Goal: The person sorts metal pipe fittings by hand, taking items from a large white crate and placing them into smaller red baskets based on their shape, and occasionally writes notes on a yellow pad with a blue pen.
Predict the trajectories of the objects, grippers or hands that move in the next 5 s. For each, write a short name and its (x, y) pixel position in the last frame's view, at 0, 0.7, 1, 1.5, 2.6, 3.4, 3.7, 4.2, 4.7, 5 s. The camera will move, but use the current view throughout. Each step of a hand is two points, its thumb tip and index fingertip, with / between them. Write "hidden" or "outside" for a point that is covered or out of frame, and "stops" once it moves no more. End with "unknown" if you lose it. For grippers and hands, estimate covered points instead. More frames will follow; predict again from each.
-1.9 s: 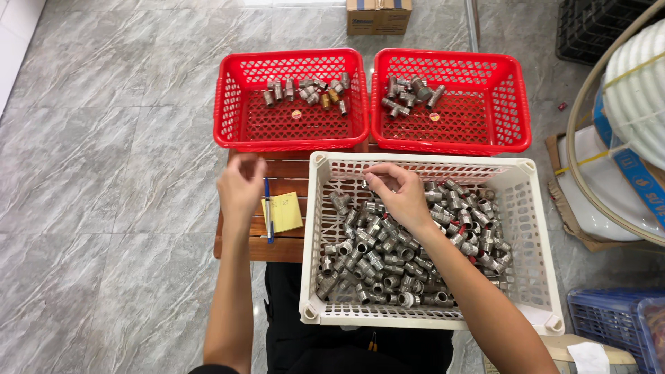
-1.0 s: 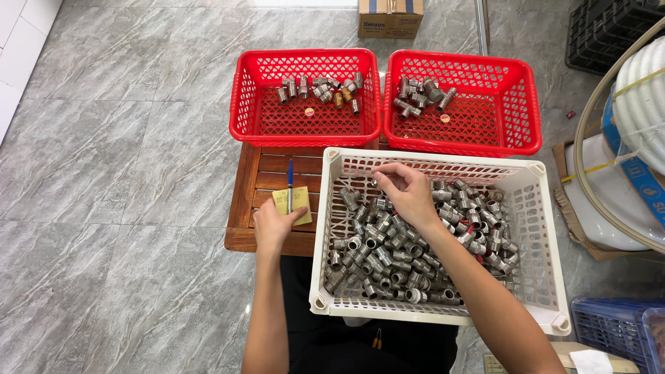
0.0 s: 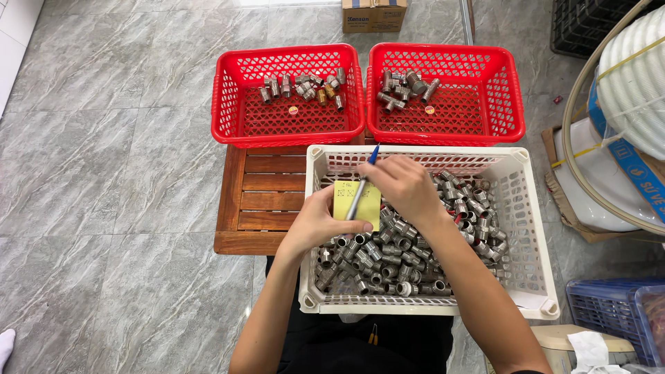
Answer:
yellow sticky note pad: (356, 206) (358, 188) (358, 189) (358, 189) (347, 192) (272, 197) stops
blue and silver pen: (361, 187) (391, 205) (393, 219) (389, 219) (335, 193) (264, 187) (265, 190) (255, 193) stops
straight steel pipe fitting: hidden hidden hidden hidden hidden hidden hidden hidden (349, 207) (358, 172)
left hand: (372, 228)/(358, 203) (362, 213)/(362, 193) (358, 216)/(365, 191) (356, 218)/(366, 192) (353, 197)/(352, 182) (270, 195)/(253, 194) (266, 197)/(245, 191) (345, 191)/(344, 179) (339, 179)/(344, 169) (355, 179)/(354, 162)
right hand: (368, 170)/(356, 166) (352, 196)/(357, 191) (353, 195)/(363, 201) (352, 195)/(361, 203) (359, 177)/(352, 155) (364, 176)/(361, 171) (362, 184)/(359, 180) (332, 249)/(338, 232) (349, 213)/(345, 207) (365, 185)/(361, 161)

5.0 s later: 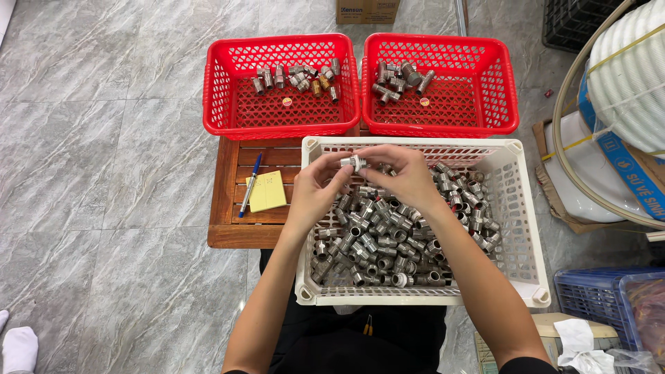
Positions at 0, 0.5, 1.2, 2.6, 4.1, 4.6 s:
straight steel pipe fitting: (353, 163) (355, 163) (349, 158) (352, 158) (341, 146) (269, 96)
left hand: (351, 170)/(350, 153) (355, 174)/(351, 149) (346, 170)/(333, 145) (349, 164)/(347, 149) (345, 160)/(336, 141) (274, 95)/(265, 88)
right hand: (360, 176)/(357, 152) (351, 176)/(355, 153) (354, 173)/(356, 148) (357, 168)/(355, 146) (355, 164)/(357, 139) (368, 155)/(367, 139)

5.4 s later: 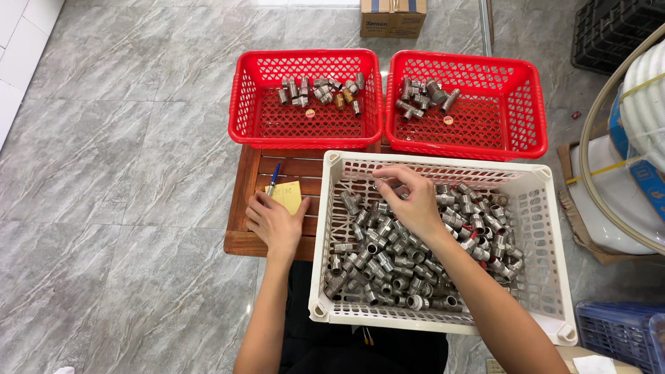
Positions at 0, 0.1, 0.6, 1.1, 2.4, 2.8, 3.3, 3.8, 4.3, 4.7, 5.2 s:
yellow sticky note pad: (285, 199) (282, 200) (271, 201) (358, 204) (377, 189) (378, 189) (377, 190) (377, 190) (376, 199) (374, 203) (312, 199)
blue and silver pen: (269, 193) (266, 194) (251, 191) (346, 177) (415, 222) (405, 233) (402, 231) (404, 232) (393, 212) (374, 204) (298, 201)
left hand: (308, 198)/(260, 193) (303, 199)/(260, 195) (290, 204)/(247, 193) (371, 225)/(339, 167) (367, 203)/(366, 181) (367, 204)/(367, 183) (367, 204)/(369, 181) (367, 206)/(367, 181) (365, 210)/(369, 182) (372, 217)/(367, 189) (300, 209)/(277, 178)
right hand: (378, 182)/(373, 174) (378, 183)/(374, 174) (378, 182)/(372, 174) (384, 179)/(370, 169) (373, 197)/(382, 191) (368, 202)/(376, 205) (366, 199)/(373, 205) (370, 197)/(377, 206) (384, 177)/(384, 163) (387, 187)/(377, 161) (416, 165)/(425, 141)

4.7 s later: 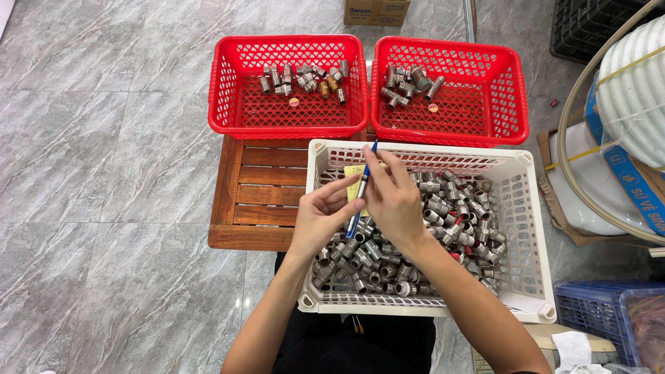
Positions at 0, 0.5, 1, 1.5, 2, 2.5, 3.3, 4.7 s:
yellow sticky note pad: (362, 190) (299, 187) (273, 187) stops
blue and silver pen: (362, 191) (283, 190) (265, 186) (267, 182) stops
straight steel pipe fitting: hidden (333, 239) (333, 239) (333, 239) (346, 205) (362, 165) (359, 165) (359, 175)
left hand: (360, 206)/(355, 178) (287, 200)/(262, 169) (266, 191)/(252, 169) (271, 189)/(261, 175) (264, 172)/(251, 161) (359, 184)/(355, 160) (356, 173)/(357, 152) (369, 194)/(351, 151)
right hand: (375, 175)/(364, 148) (403, 152)/(412, 126) (376, 165)/(373, 158) (343, 199)/(340, 195) (328, 235)/(332, 228) (371, 167)/(365, 148) (357, 177)/(357, 155) (357, 179)/(361, 160)

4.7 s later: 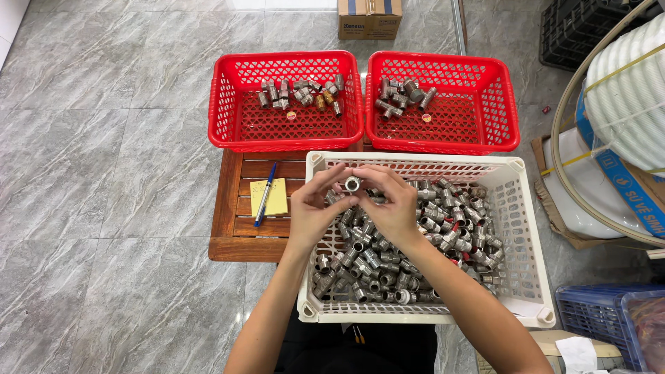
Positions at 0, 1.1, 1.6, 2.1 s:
straight steel pipe fitting: (352, 185) (356, 181) (340, 176) (295, 112)
left hand: (364, 202)/(345, 162) (356, 190)/(353, 169) (336, 182)/(345, 165) (302, 123)/(290, 112)
right hand: (352, 188)/(355, 170) (377, 170)/(351, 185) (351, 192)/(345, 191) (363, 177)/(356, 180)

